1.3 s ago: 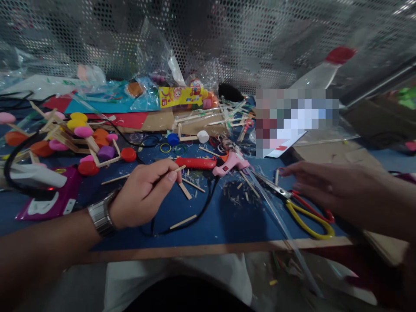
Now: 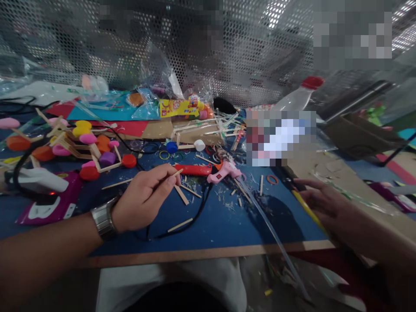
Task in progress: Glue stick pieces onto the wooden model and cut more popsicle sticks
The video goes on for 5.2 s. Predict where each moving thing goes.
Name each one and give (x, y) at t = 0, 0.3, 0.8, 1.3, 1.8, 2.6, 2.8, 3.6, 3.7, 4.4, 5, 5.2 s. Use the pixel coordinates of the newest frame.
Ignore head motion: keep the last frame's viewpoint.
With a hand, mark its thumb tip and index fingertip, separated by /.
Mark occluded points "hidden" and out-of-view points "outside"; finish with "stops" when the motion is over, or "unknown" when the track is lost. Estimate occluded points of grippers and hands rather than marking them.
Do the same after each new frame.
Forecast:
scissors with yellow and red handles: (294, 188) (305, 170) (250, 174) (201, 178) (205, 187) (208, 196) (210, 194) (207, 197) stops
short thin wooden stick: (177, 173) (179, 172) (175, 170) (180, 177) (184, 182) (189, 190) (190, 187) (190, 186) (190, 185) hidden hidden hidden
left hand: (174, 176)/(179, 188) (175, 174)/(182, 185) (173, 171)/(177, 187) (178, 177)/(186, 191) (179, 186)/(187, 196) (187, 196)/(190, 203) (190, 198)/(192, 201) (186, 189)/(190, 200) (187, 189)/(190, 200) (188, 189)/(194, 202) (190, 192)/(196, 205) (191, 192)/(198, 205)
right hand: (298, 203)/(291, 187) (299, 194)/(278, 173) unknown

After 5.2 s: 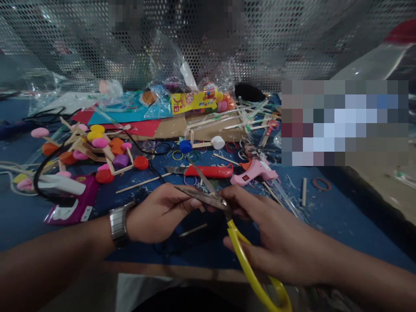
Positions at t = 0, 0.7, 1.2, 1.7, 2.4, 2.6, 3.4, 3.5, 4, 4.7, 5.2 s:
scissors with yellow and red handles: (227, 211) (232, 208) (233, 204) (231, 207) (231, 206) (231, 206) (232, 209) (239, 201) (230, 205) (231, 208) (229, 209)
short thin wooden stick: hidden hidden (206, 196) (208, 197) (207, 194) (207, 194) (215, 208) (213, 202) (205, 192) hidden hidden
left hand: (205, 202)/(213, 218) (209, 208)/(221, 225) (205, 201)/(212, 214) (207, 204)/(215, 213) (206, 201)/(220, 212) (208, 202)/(223, 213) (215, 211)/(230, 218) (213, 207)/(227, 214) (203, 198)/(213, 208) (210, 197)/(218, 212) (209, 201)/(216, 217)
right hand: (223, 237)/(217, 210) (227, 224)/(218, 191) (221, 223)/(217, 191) (218, 227)/(214, 193) (217, 224)/(210, 193) (217, 225)/(210, 195) (224, 215)/(218, 207) (223, 212)/(219, 203) (221, 222)/(212, 193) (233, 225)/(215, 203) (231, 223)/(217, 207)

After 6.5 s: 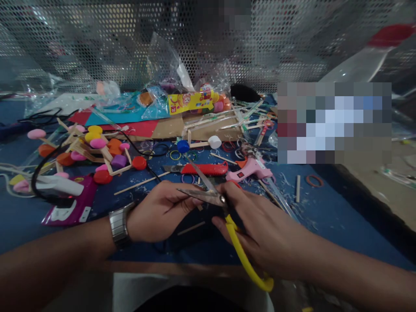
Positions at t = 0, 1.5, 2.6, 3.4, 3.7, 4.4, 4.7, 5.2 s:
short thin wooden stick: hidden (202, 188) hidden (197, 180) hidden hidden hidden (204, 193)
left hand: (205, 198)/(220, 214) (204, 195)/(204, 200) (209, 194)/(218, 202) (200, 183)/(198, 208) (201, 186)/(201, 207) (198, 190)/(202, 209) (199, 192)/(214, 208) (207, 206)/(209, 214)
right hand: (218, 214)/(215, 207) (212, 217)/(210, 190) (213, 210)/(207, 193) (214, 218)/(209, 186) (215, 215)/(209, 188) (215, 218)/(207, 189) (217, 215)/(206, 191) (214, 219)/(207, 192)

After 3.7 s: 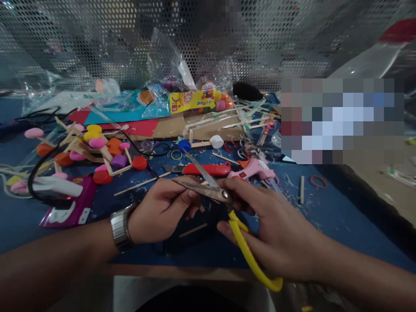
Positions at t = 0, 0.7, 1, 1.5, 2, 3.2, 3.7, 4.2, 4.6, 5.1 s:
scissors with yellow and red handles: (229, 201) (228, 203) (227, 205) (228, 206) (228, 209) (228, 205) (229, 205) (229, 208) (238, 202) (232, 203)
left hand: (205, 189)/(205, 210) (202, 192)/(205, 212) (202, 194)/(218, 211) (210, 208)/(213, 217) (207, 202)/(220, 217) (211, 212)/(219, 209) (210, 214)/(218, 209) (211, 207)/(218, 213) (208, 195)/(216, 208) (209, 204)/(213, 216)
right hand: (218, 218)/(212, 189) (218, 221)/(210, 190) (220, 218)/(208, 192) (218, 222)/(210, 194) (220, 222)/(211, 200) (222, 221)/(211, 191) (225, 219)/(211, 187) (226, 216)/(212, 193) (232, 207)/(219, 193) (224, 211)/(213, 184)

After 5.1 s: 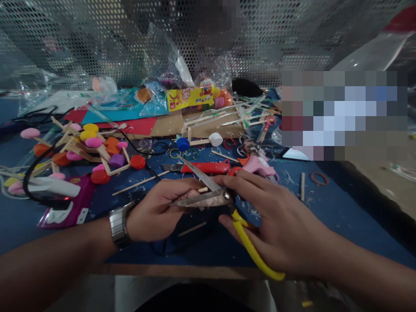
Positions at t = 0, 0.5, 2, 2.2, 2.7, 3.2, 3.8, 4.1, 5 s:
scissors with yellow and red handles: (231, 202) (229, 202) (231, 204) (231, 205) (233, 205) (240, 194) (234, 203) stops
left hand: (207, 203)/(211, 215) (204, 201)/(202, 221) (204, 203)/(196, 222) (204, 203)/(199, 222) (202, 198)/(206, 223) (206, 192)/(211, 210) (203, 197)/(217, 212) (206, 200)/(209, 214) (202, 200)/(202, 219)
right hand: (223, 210)/(211, 182) (226, 207)/(211, 186) (223, 211)/(209, 184) (223, 209)/(209, 185) (232, 205)/(213, 183) (229, 200)/(218, 178) (226, 207)/(211, 181) (225, 205)/(211, 179) (234, 203)/(215, 179)

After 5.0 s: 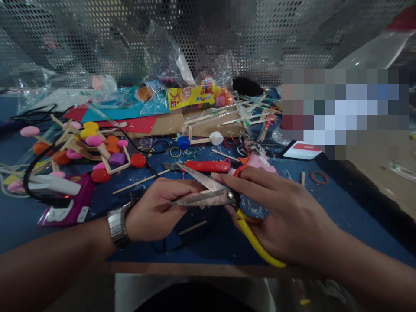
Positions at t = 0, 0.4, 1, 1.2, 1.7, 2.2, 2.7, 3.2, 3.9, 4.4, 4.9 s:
scissors with yellow and red handles: (234, 200) (238, 193) (233, 196) (232, 196) (232, 194) (234, 194) (233, 194) (236, 187) (233, 197) (235, 174) (251, 170)
short thin wooden stick: (204, 192) hidden hidden hidden hidden (196, 186) (201, 182) (198, 184) (199, 188) (184, 168) (183, 179)
left hand: (203, 198)/(203, 217) (204, 191)/(209, 201) (201, 196)/(203, 209) (202, 195)/(202, 209) (203, 195)/(199, 211) (203, 190)/(210, 200) (205, 190)/(196, 211) (202, 187)/(209, 200) (201, 193)/(205, 209) (189, 173)/(195, 161) (187, 188)/(190, 176)
right hand: (235, 202)/(216, 178) (229, 196)/(217, 174) (231, 196)/(213, 170) (229, 195)/(214, 172) (230, 193)/(217, 175) (224, 198)/(217, 180) (223, 197)/(216, 175) (224, 195)/(219, 175) (224, 198)/(213, 178) (223, 181)/(224, 163) (240, 177)/(245, 161)

